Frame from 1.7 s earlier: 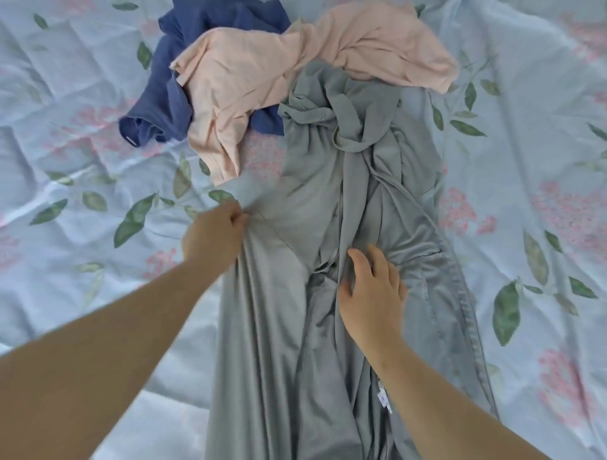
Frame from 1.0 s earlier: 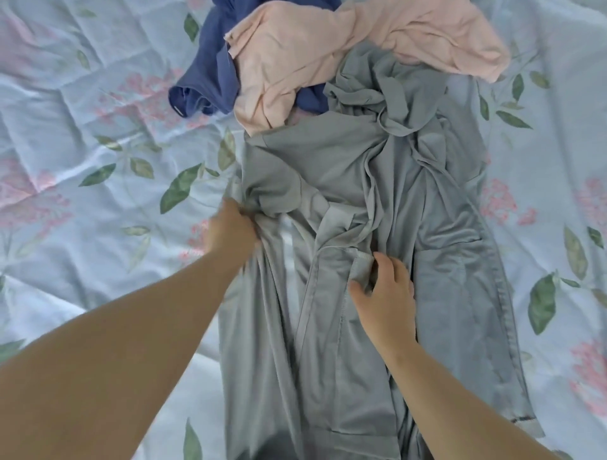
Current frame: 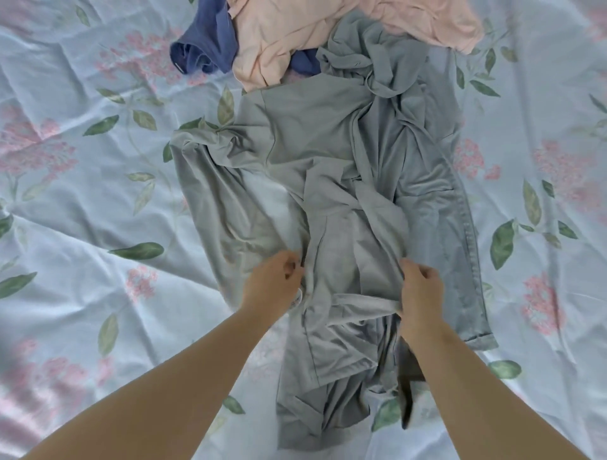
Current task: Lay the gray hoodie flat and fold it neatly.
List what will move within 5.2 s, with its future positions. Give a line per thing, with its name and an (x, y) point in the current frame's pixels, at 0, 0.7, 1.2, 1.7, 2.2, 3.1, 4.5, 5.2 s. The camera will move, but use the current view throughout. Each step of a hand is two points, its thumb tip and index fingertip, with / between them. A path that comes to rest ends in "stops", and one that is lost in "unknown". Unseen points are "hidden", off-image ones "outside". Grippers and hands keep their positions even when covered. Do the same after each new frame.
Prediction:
gray zip-up hoodie: (356, 194) (363, 207) (360, 221) (357, 233) (360, 251) (370, 256) (347, 243) (352, 254)
left hand: (295, 263)/(297, 259) (300, 347)/(262, 294) (205, 407)/(214, 394) (246, 417)/(229, 414) (234, 383)/(215, 389) (317, 318)/(313, 317) (341, 337)/(338, 338) (341, 347)/(342, 343)
right hand: (399, 262)/(400, 270) (388, 326)/(389, 327) (389, 361)/(398, 374) (389, 395)/(395, 399) (401, 396)/(408, 413) (473, 346)/(467, 345) (394, 427)/(398, 423) outside/(501, 443)

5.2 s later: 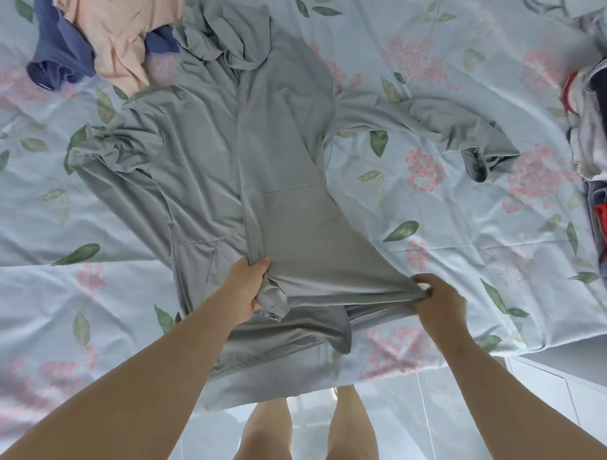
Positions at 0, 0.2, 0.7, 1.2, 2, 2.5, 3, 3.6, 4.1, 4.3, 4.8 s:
gray zip-up hoodie: (249, 185) (274, 184) (293, 181) (277, 187) (269, 187) (270, 193) (275, 192) (277, 192) (274, 185) (277, 188) (284, 175)
left hand: (269, 259)/(272, 257) (304, 263)/(308, 262) (309, 275)/(322, 286) (234, 336)/(231, 322) (217, 327)/(197, 340) (217, 353)/(204, 330) (270, 364)/(282, 361) (300, 264)/(287, 252) (293, 252)/(268, 242) (323, 183)/(313, 163) (342, 143)/(336, 142)
right hand: (423, 303)/(408, 277) (477, 319)/(474, 284) (399, 280)/(391, 265) (328, 301)/(317, 293) (316, 298)/(322, 286) (326, 315)/(327, 306) (343, 324)/(343, 326) (355, 267)/(352, 267) (391, 193)/(384, 189) (410, 143)/(411, 122) (489, 83)/(482, 83)

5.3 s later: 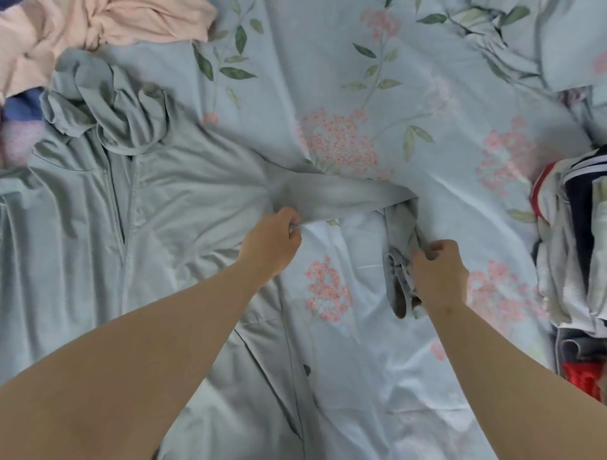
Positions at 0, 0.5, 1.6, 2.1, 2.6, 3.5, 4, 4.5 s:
gray zip-up hoodie: (133, 285) (156, 268) (165, 267) (191, 249) (207, 215) (186, 238) (199, 249) (177, 260)
left hand: (292, 225)/(293, 219) (321, 197)/(328, 209) (315, 213)/(313, 233) (366, 210)/(360, 186) (391, 170)/(390, 172) (377, 217)/(375, 199) (374, 199)/(383, 219) (355, 236)/(360, 242)
right hand: (418, 250)/(428, 247) (505, 242)/(528, 226) (533, 182)/(559, 175) (564, 169)/(592, 190) outside outside outside outside

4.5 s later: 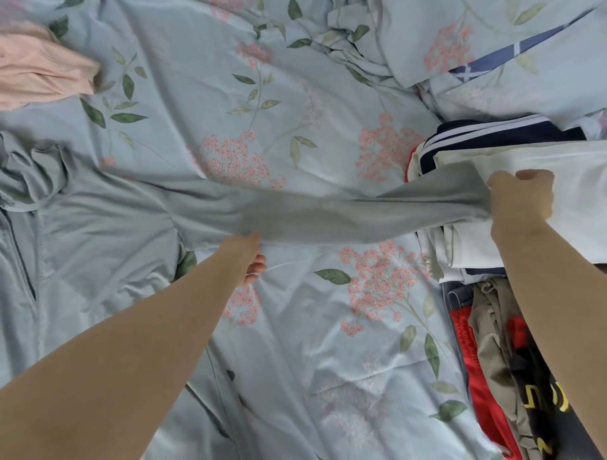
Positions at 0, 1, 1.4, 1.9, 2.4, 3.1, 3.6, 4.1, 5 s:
gray zip-up hoodie: (62, 299) (24, 351) (17, 330) outside (9, 325) outside outside outside outside
left hand: (257, 242)/(256, 247) outside outside outside outside outside outside outside outside
right hand: (500, 183)/(509, 174) (28, 304)/(33, 283) outside outside outside outside outside outside (34, 308)/(31, 295)

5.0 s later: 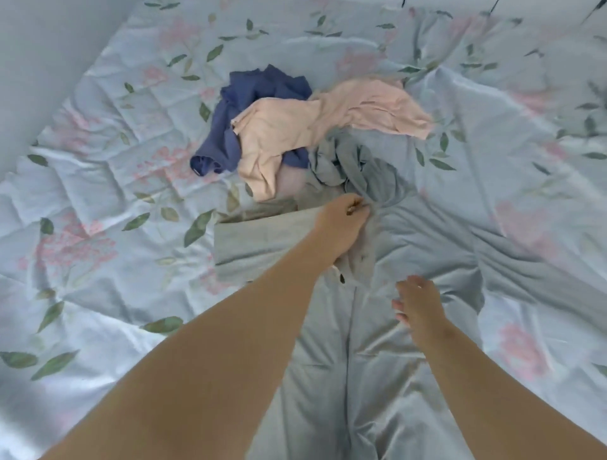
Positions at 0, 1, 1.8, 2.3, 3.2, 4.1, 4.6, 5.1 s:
gray zip-up hoodie: (356, 299) (357, 308) (351, 308) (380, 308) (369, 309) (356, 308) stops
left hand: (366, 209)/(368, 208) (293, 261)/(297, 271) (416, 302)/(414, 275) (391, 246)/(404, 259) (385, 249)/(392, 248) (263, 232)/(262, 238) (218, 217)/(206, 221) (297, 229)/(293, 236)
right hand: (396, 286)/(398, 276) (489, 282)/(493, 287) (509, 292)/(509, 288) (461, 263)/(463, 255) (507, 271)/(522, 256) (387, 286)/(381, 278) (356, 275)/(357, 256) (367, 274)/(368, 257)

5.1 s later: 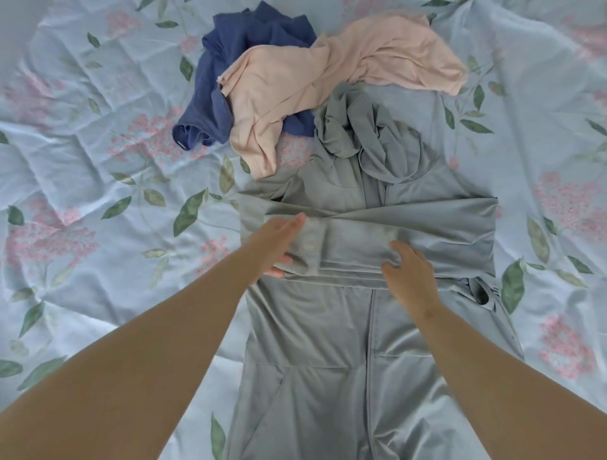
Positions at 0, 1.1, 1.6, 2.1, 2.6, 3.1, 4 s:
gray zip-up hoodie: (370, 304) (369, 288) (376, 294) (373, 314) (376, 313) (372, 321) (370, 335)
left hand: (303, 215)/(298, 221) (329, 222)/(308, 195) (366, 155)/(362, 179) (326, 251)/(331, 255) (323, 227)/(336, 224) (327, 249)/(329, 248) (335, 330)/(332, 296)
right hand: (387, 263)/(387, 242) (399, 156)/(394, 148) (428, 188)/(431, 207) (421, 273)/(432, 282) (442, 246)/(443, 237) (430, 266)/(437, 270) (414, 338)/(416, 323)

